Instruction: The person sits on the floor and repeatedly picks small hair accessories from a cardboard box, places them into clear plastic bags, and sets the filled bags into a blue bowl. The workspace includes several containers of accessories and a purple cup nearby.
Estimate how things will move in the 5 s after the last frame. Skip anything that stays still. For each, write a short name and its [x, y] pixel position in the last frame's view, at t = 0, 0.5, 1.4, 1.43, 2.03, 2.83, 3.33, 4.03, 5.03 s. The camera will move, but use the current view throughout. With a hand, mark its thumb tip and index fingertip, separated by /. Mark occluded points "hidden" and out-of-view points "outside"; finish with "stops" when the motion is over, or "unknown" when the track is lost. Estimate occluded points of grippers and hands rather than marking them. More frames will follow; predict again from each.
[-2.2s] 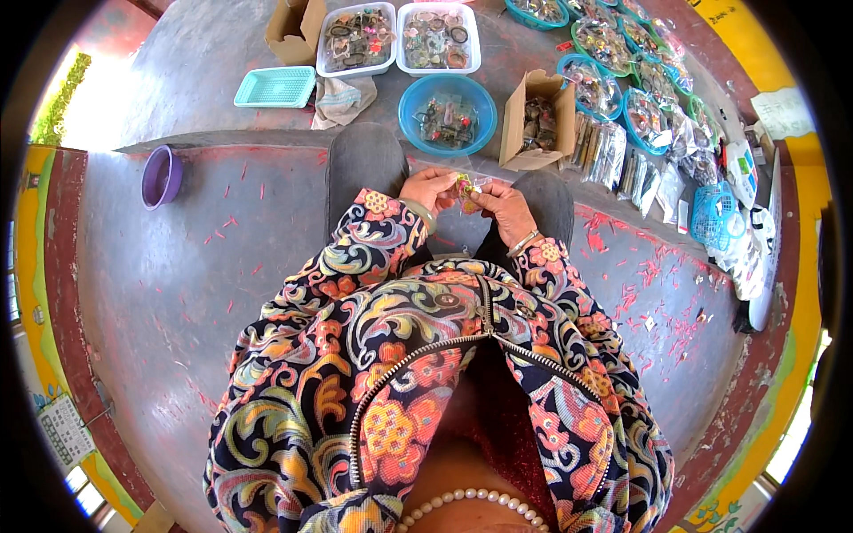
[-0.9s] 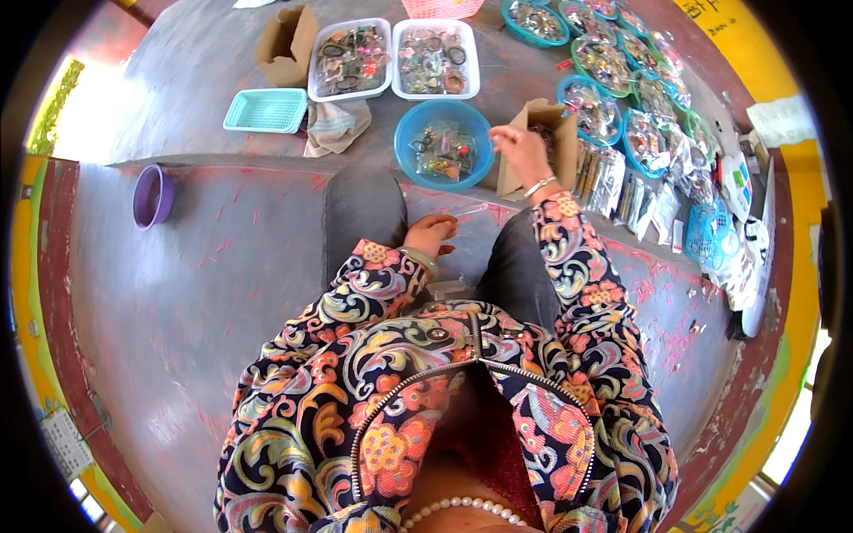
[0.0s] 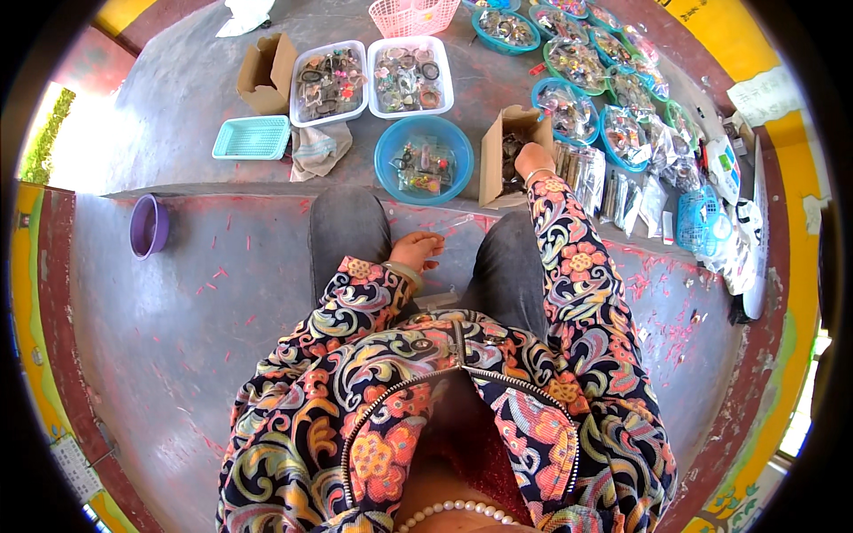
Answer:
bagged black hair tie with red bead: hidden [514, 162] [451, 225] [451, 227] [456, 225] [459, 240] [453, 245] [450, 247] [450, 240]
left hand: [435, 239]/[438, 237] [432, 234]/[439, 234] [443, 237]/[443, 231] [444, 238]/[444, 232] [452, 245]/[451, 245] [444, 239]/[445, 231] [445, 241]/[445, 231] [448, 243]/[450, 241] [443, 238]/[443, 239]
right hand: [524, 156]/[525, 158] [536, 158]/[525, 159] [465, 237]/[464, 238] stops

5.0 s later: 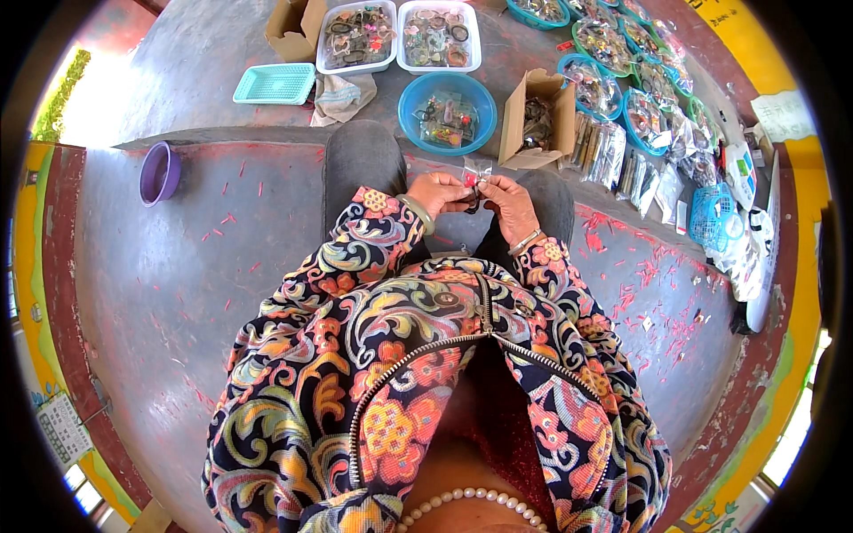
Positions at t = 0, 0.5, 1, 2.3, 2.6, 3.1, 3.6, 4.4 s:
right hand: [485, 184]/[484, 187] [482, 189]/[483, 192] [484, 184]/[482, 186] [451, 135]/[448, 139] [498, 132]/[491, 135] [548, 127]/[542, 120] [544, 128]/[542, 130] [501, 166]/[500, 168]

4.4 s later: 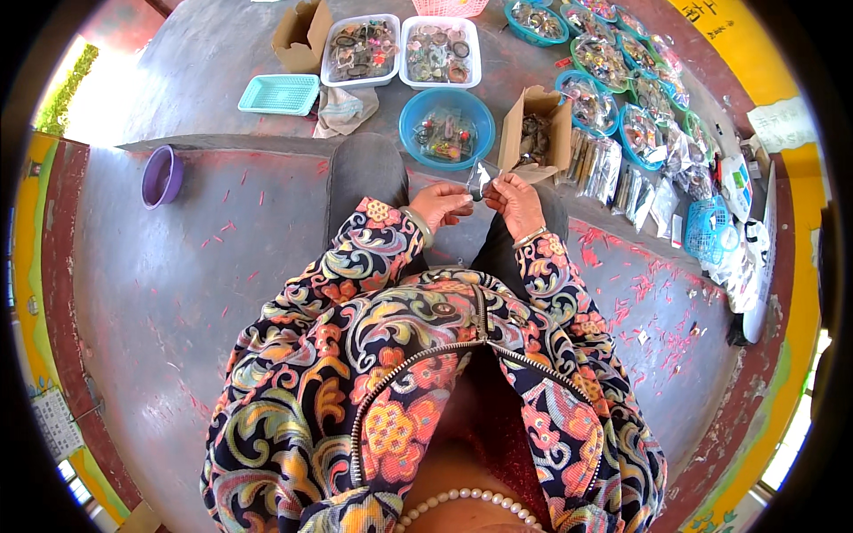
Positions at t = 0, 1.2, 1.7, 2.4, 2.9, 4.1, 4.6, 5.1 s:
bagged dark green hair tie: [480, 184] [462, 192] [467, 200] [470, 212] [474, 205] [457, 192] [459, 199] [467, 151]
left hand: [465, 196]/[467, 192] [455, 188]/[455, 186] [464, 203]/[466, 199] [465, 210]/[468, 202] [459, 194]/[465, 197] [450, 185]/[452, 185] [448, 182]/[449, 184] [440, 183]/[442, 183]
right hand: [498, 181]/[497, 183] [474, 195]/[470, 197] [473, 197]/[474, 197] [474, 195]/[474, 196] [480, 189]/[477, 191] [478, 193]/[474, 197] [474, 198]/[472, 201] [480, 152]/[476, 148]

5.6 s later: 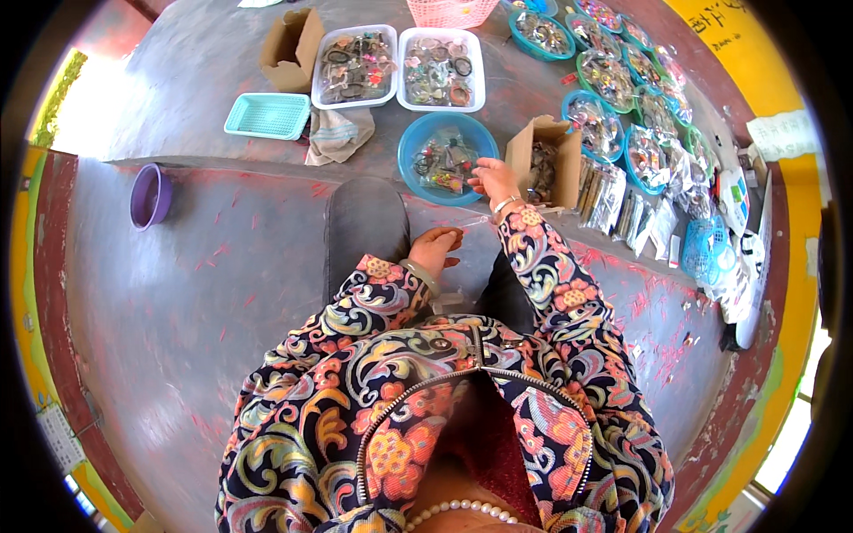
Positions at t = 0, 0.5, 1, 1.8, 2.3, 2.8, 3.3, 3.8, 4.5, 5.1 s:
bagged black hair tie with olive beads: hidden hidden hidden [546, 155] [466, 219] [471, 237] [468, 239] [468, 240] [468, 247] [467, 250]
right hand: [481, 167]/[478, 163] [545, 162]/[542, 159] [541, 158]/[540, 159] [549, 178]/[538, 174] [483, 248]/[473, 248] [485, 240]/[483, 240] [479, 242]/[478, 244] [483, 241]/[480, 242] stops

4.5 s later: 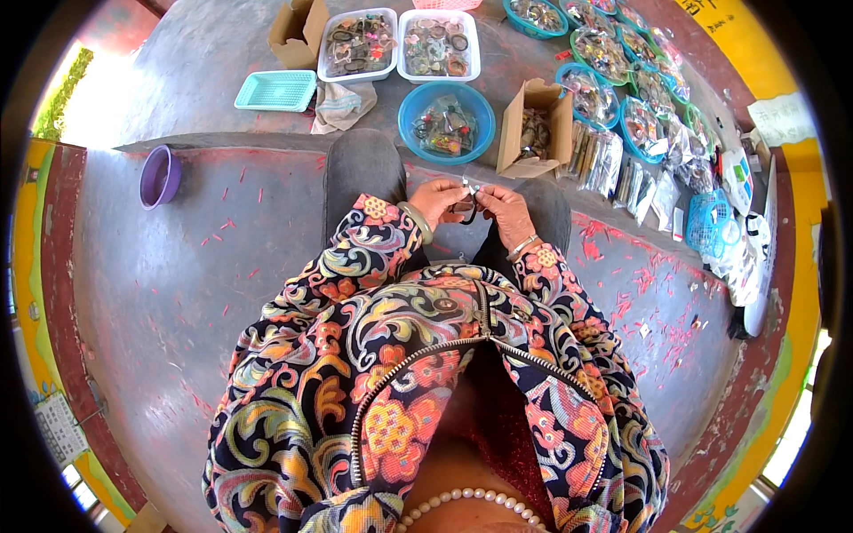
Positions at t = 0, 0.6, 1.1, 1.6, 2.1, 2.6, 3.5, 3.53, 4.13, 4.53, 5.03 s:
bagged black hair tie with olive beads: [468, 201] [467, 205] [467, 204] [464, 207] [464, 209] [462, 209] [457, 215] [457, 214] [464, 120] stops
left hand: [464, 192]/[466, 192] [459, 190]/[465, 192] [459, 187]/[465, 191] [458, 187]/[462, 189] [460, 190]/[462, 192] [461, 192]/[464, 194] [460, 198]/[463, 200] [461, 200]/[463, 202] [444, 183]/[450, 177] [452, 191]/[459, 185] [453, 196]/[459, 192]
right hand: [482, 194]/[478, 198] [485, 193]/[481, 195] [487, 192]/[483, 192] [484, 193]/[482, 196] [484, 196]/[481, 198] [477, 199]/[476, 198] [478, 198]/[476, 201] [478, 200]/[477, 202] [476, 149]/[475, 149] [463, 157]/[460, 160] [545, 122]/[543, 124]

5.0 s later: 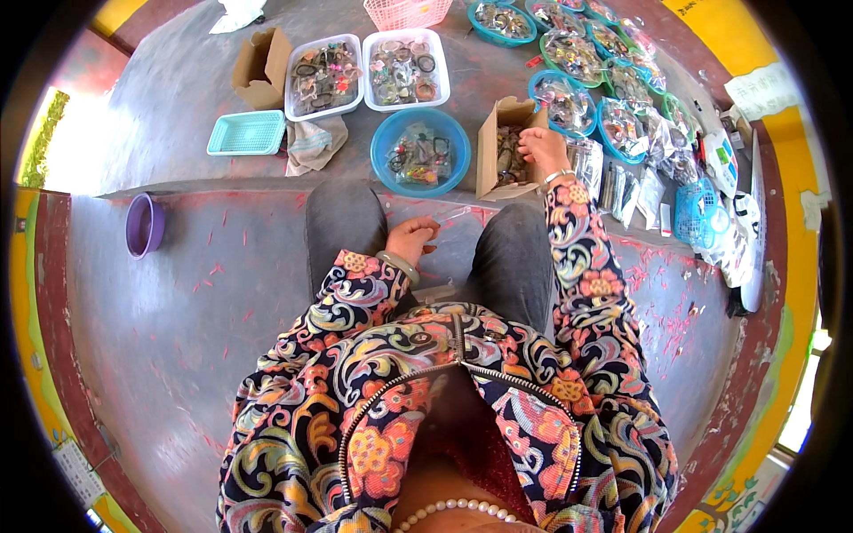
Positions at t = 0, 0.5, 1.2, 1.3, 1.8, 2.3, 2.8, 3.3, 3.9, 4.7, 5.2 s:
bagged thick black hair tie: hidden hidden [496, 165] [461, 199] [433, 217] [430, 220] [429, 218] [432, 220] [431, 225] [440, 232] [438, 210]
left hand: [428, 231]/[435, 225] [432, 236]/[437, 231] [430, 222]/[436, 223] [427, 211]/[433, 215] [419, 210]/[426, 212] [423, 214]/[427, 215] [422, 212]/[423, 214] [421, 210]/[428, 212] [425, 214]/[430, 216] [433, 221]/[437, 223] [418, 213]/[422, 214]
right hand: [516, 141]/[515, 143] [513, 151]/[514, 155] [507, 182]/[501, 179] [477, 210]/[470, 205] [448, 232]/[447, 236] [442, 236]/[443, 242] [438, 237]/[441, 246] [442, 240]/[445, 246] [448, 227]/[448, 231] [452, 223]/[449, 225] [451, 206]/[451, 209]

